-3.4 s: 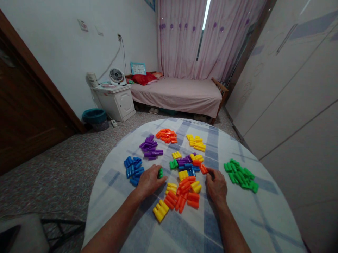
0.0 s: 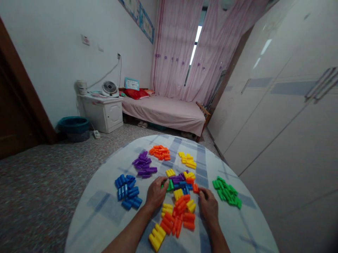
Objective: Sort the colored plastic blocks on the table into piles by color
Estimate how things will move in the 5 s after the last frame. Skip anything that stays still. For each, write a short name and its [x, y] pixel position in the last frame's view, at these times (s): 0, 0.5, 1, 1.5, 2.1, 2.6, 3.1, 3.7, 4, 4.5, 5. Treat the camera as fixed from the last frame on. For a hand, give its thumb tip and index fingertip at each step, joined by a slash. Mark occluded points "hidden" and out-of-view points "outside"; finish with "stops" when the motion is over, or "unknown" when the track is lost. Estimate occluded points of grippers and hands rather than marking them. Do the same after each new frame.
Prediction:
small green block: [163, 185] [165, 189] [183, 184] [200, 179] hidden hidden hidden hidden hidden hidden hidden
wide green block: [171, 185] [170, 187] [165, 191] [165, 191] [165, 191] [165, 191] [167, 186] [225, 196] stops
left hand: [167, 181]/[169, 180] [164, 177]/[168, 181] [164, 177]/[168, 178] [164, 177]/[167, 179] [163, 177]/[167, 180] [161, 175]/[165, 176] [162, 175]/[164, 175] [163, 175]/[165, 176] [164, 175]/[166, 177] stops
right hand: [201, 191]/[198, 189] [190, 189]/[187, 183] [169, 190]/[168, 189] [201, 184]/[200, 176] [220, 192]/[219, 184] [171, 195]/[169, 185] [167, 192]/[168, 181] [225, 200]/[228, 195] [223, 199]/[226, 192] [198, 182]/[197, 175] [192, 180]/[189, 174]

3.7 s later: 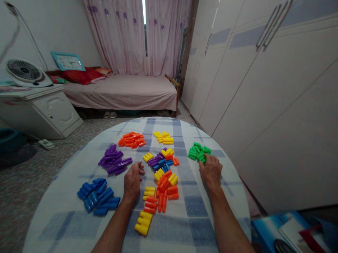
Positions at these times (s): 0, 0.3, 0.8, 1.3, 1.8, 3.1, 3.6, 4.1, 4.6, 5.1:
yellow block: [170, 152] [170, 152] [170, 152] [169, 152] [174, 137] hidden hidden hidden hidden hidden
yellow block: [164, 153] [164, 153] [164, 153] [164, 153] [164, 153] [167, 141] [163, 135] hidden hidden hidden
three-peg yellow block: [148, 157] [148, 157] [148, 157] [148, 157] [148, 157] [148, 157] [148, 157] [146, 157] [170, 141] [171, 145]
right hand: [203, 161]/[204, 156] [201, 161]/[202, 155] [177, 155]/[175, 149] [172, 155]/[169, 150] [175, 139]/[175, 135] [167, 143]/[165, 141] [163, 137]/[161, 133] [146, 161]/[144, 154] [170, 144]/[170, 138] [180, 154]/[179, 151]

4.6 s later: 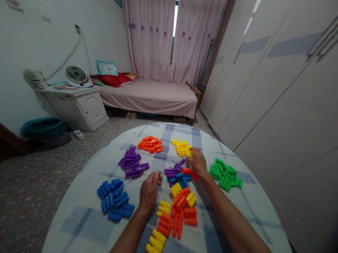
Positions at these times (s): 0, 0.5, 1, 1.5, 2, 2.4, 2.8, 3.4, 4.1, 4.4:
purple block: [171, 171] [171, 171] [171, 171] [171, 170] [154, 161] [131, 162] hidden hidden hidden hidden
purple block: [171, 176] [171, 176] [171, 176] [171, 176] [171, 176] [171, 176] [170, 175] [134, 156] hidden hidden
purple block: [180, 165] [180, 165] [180, 165] [180, 165] [180, 165] [180, 165] [180, 165] [180, 165] [180, 165] [170, 163]
left hand: [158, 173]/[163, 176] [158, 174]/[162, 175] [160, 181]/[160, 173] [165, 177]/[170, 168] [150, 166]/[151, 160] [129, 168]/[132, 160] [168, 180]/[173, 175] [134, 160]/[136, 155] [179, 169]/[187, 163] unknown
right hand: [188, 156]/[189, 149] [199, 170]/[199, 166] [202, 173]/[199, 168] [201, 174]/[197, 169] [201, 175]/[197, 169] stops

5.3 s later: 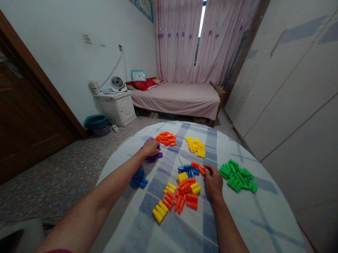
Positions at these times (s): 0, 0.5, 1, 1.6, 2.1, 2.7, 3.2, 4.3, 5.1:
blue block: [184, 169] [184, 169] [186, 166] [146, 170] stops
blue block: [190, 173] [190, 173] [190, 173] [190, 173] [190, 173] [190, 169] [139, 159] hidden hidden
left hand: [158, 150]/[158, 149] [173, 161]/[175, 157] [187, 168]/[187, 166] [147, 171]/[149, 167] [182, 173]/[184, 169] [193, 172]/[190, 167] [146, 160]/[144, 156] [169, 171]/[172, 165] [183, 176]/[183, 172]

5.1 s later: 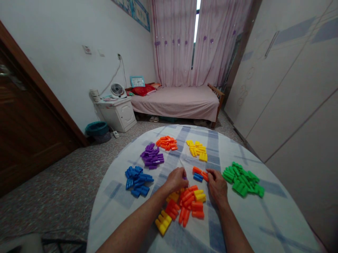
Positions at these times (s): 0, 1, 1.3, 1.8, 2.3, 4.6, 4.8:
blue block: [198, 178] [198, 178] [199, 177] [157, 171] hidden [150, 174] [150, 174]
orange block: [198, 171] [198, 171] [198, 171] [198, 171] [198, 171] [167, 149] [168, 150]
left hand: [186, 182]/[185, 177] [191, 174]/[195, 172] [198, 181]/[200, 176] [159, 172]/[160, 169] [159, 177]/[157, 178] [172, 171]/[175, 178] [172, 172]/[174, 178]
right hand: [210, 173]/[206, 171] [210, 174]/[206, 171] [210, 173]/[206, 171] [210, 173]/[206, 171] [210, 173]/[206, 171] [175, 147]/[175, 146] [188, 155]/[188, 154]

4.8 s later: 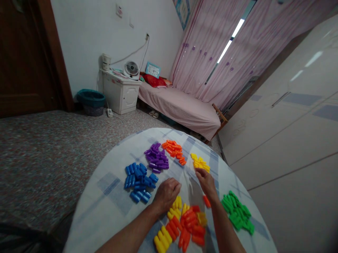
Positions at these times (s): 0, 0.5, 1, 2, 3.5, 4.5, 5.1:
orange block: [206, 202] [205, 196] [188, 172] [183, 162] stops
two-peg yellow block: [202, 219] [202, 219] [202, 219] [201, 217] [209, 183] stops
three-peg yellow block: [177, 202] [177, 202] [177, 202] [177, 202] [177, 202] [208, 181] [201, 172]
left hand: [179, 185]/[179, 192] [179, 185]/[180, 193] [179, 186]/[180, 191] [176, 188]/[180, 189] stops
right hand: [196, 172]/[194, 170] [205, 198]/[205, 195] [187, 174]/[187, 171] [205, 221]/[202, 207] [189, 197]/[187, 189] [209, 185]/[208, 187] [190, 198]/[188, 190]

